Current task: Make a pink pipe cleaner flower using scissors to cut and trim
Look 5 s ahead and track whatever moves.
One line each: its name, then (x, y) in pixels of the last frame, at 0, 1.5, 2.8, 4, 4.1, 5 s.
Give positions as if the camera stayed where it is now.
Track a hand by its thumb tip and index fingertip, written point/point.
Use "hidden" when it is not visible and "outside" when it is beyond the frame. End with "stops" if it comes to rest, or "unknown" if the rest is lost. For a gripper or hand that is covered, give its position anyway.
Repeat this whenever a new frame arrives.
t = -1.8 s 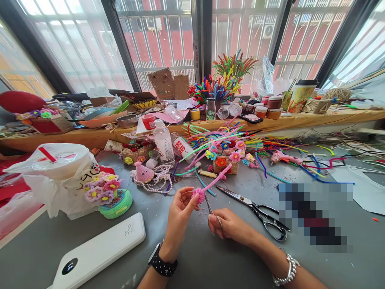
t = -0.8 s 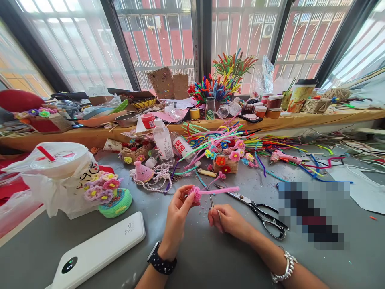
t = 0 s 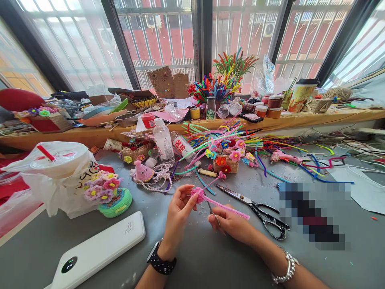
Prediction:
pink pipe cleaner flower with long stem: (200, 195) (196, 197) (190, 199) (193, 208) (193, 207) (201, 214)
small finished pink flower: (221, 175) (221, 175) hidden (182, 180) (182, 179) (195, 186)
left hand: (198, 195)/(194, 187) (191, 191)/(187, 186) (187, 190)/(186, 187) (195, 194)/(200, 194) (196, 194)/(200, 194) (205, 203)/(206, 215)
right hand: (205, 216)/(217, 232) (207, 213)/(220, 229) (215, 172)/(219, 175) (218, 174)/(217, 174) (218, 175)/(217, 176) (198, 205)/(198, 204)

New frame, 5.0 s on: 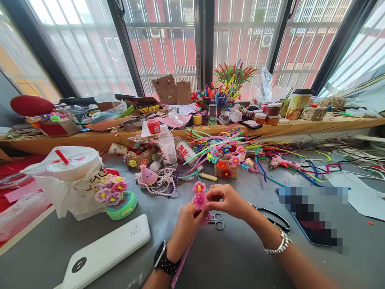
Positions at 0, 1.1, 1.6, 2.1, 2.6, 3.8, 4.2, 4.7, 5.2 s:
pink pipe cleaner flower with long stem: (205, 217) (201, 213) (201, 213) (201, 214) (203, 213) (211, 203) (211, 204) stops
small finished pink flower: (199, 189) (227, 136) (223, 144) (221, 149) hidden hidden hidden hidden hidden
left hand: (209, 206)/(210, 218) (205, 202)/(208, 200) (205, 202)/(207, 202) (207, 203)/(206, 203) (204, 201)/(202, 206) (209, 202)/(209, 207) (207, 202)/(209, 205) (210, 203)/(214, 203) (212, 206)/(213, 209)
right hand: (203, 207)/(202, 206) (226, 143)/(227, 145) (224, 151)/(226, 151) (225, 155)/(226, 156) (215, 187)/(216, 193) (213, 214)/(211, 216) (216, 204)/(214, 205) (213, 204)/(211, 207) (213, 204)/(213, 209)

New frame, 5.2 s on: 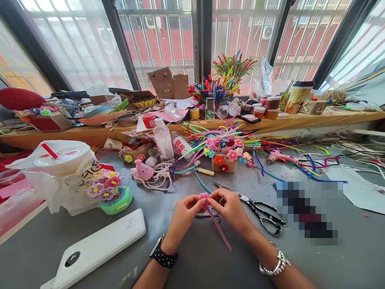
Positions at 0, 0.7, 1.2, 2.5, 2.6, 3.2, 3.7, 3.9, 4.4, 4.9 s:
pink pipe cleaner flower with long stem: (205, 201) (206, 201) (206, 203) (214, 185) (211, 189) (204, 196) stops
left hand: (208, 200)/(209, 203) (209, 200)/(210, 190) (210, 203)/(207, 206) (217, 210)/(222, 203) (214, 205)/(216, 196) (206, 199)/(207, 195) (207, 199)/(207, 200) (207, 200)/(208, 198) (206, 199)/(206, 197) (207, 200)/(205, 201)
right hand: (209, 198)/(209, 203) (209, 197)/(207, 198) (211, 201)/(210, 204) (220, 186)/(218, 191) (216, 189)/(214, 195) (210, 195)/(206, 198) (210, 199)/(208, 204) (209, 199)/(205, 192) (209, 198)/(204, 197) (209, 201)/(207, 204)

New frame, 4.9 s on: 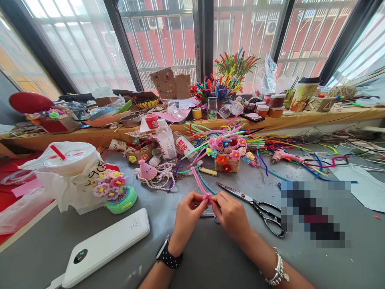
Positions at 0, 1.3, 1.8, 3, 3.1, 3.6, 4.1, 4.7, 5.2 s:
left hand: (209, 200)/(207, 201) (210, 200)/(209, 199) (208, 200)/(210, 195) (208, 201)/(209, 196) (207, 200)/(209, 196) (209, 198)/(208, 192) (211, 201)/(211, 193) (215, 205)/(216, 200) (214, 204)/(210, 194)

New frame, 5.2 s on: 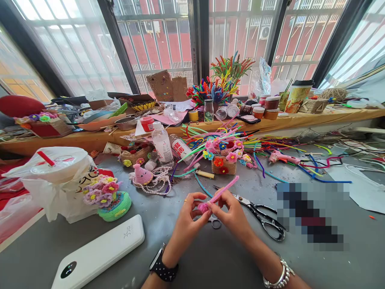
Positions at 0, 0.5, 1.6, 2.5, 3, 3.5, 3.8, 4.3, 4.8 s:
pink pipe cleaner flower with long stem: (205, 206) (204, 202) (200, 205) (203, 206) (205, 207) (197, 204) (196, 200) (209, 202) (210, 204)
left hand: (210, 209)/(206, 199) (209, 208)/(208, 197) (200, 200)/(200, 201) (206, 205)/(201, 207) (207, 217)/(205, 198) (199, 208)/(200, 201) (197, 203)/(200, 205) (210, 210)/(214, 209) (210, 212)/(215, 213)
right hand: (210, 203)/(212, 206) (210, 200)/(210, 206) (209, 203)/(211, 209) (211, 201)/(216, 208) (210, 202)/(209, 205) (206, 204)/(205, 224) (207, 210)/(208, 213) (211, 207)/(208, 207) (212, 210)/(209, 208)

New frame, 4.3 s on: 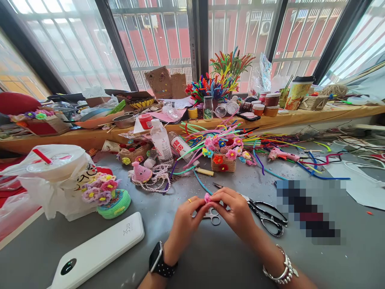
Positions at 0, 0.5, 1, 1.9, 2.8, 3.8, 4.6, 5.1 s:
pink pipe cleaner flower with long stem: (208, 199) (209, 201) (210, 204) (211, 209) (209, 200) (211, 200) (211, 201) (215, 192)
left hand: (209, 207)/(213, 206) (209, 209)/(214, 210) (211, 212)/(217, 214) (216, 215)/(219, 228) (210, 207)/(213, 217) (209, 205)/(211, 205) (208, 207)/(211, 208) (212, 208)/(214, 214)
right hand: (210, 204)/(207, 204) (211, 207)/(208, 205) (212, 207)/(211, 210) (215, 213)/(214, 215) (215, 206)/(213, 206) (214, 204)/(213, 205) (214, 205)/(214, 207) (222, 194)/(219, 195)

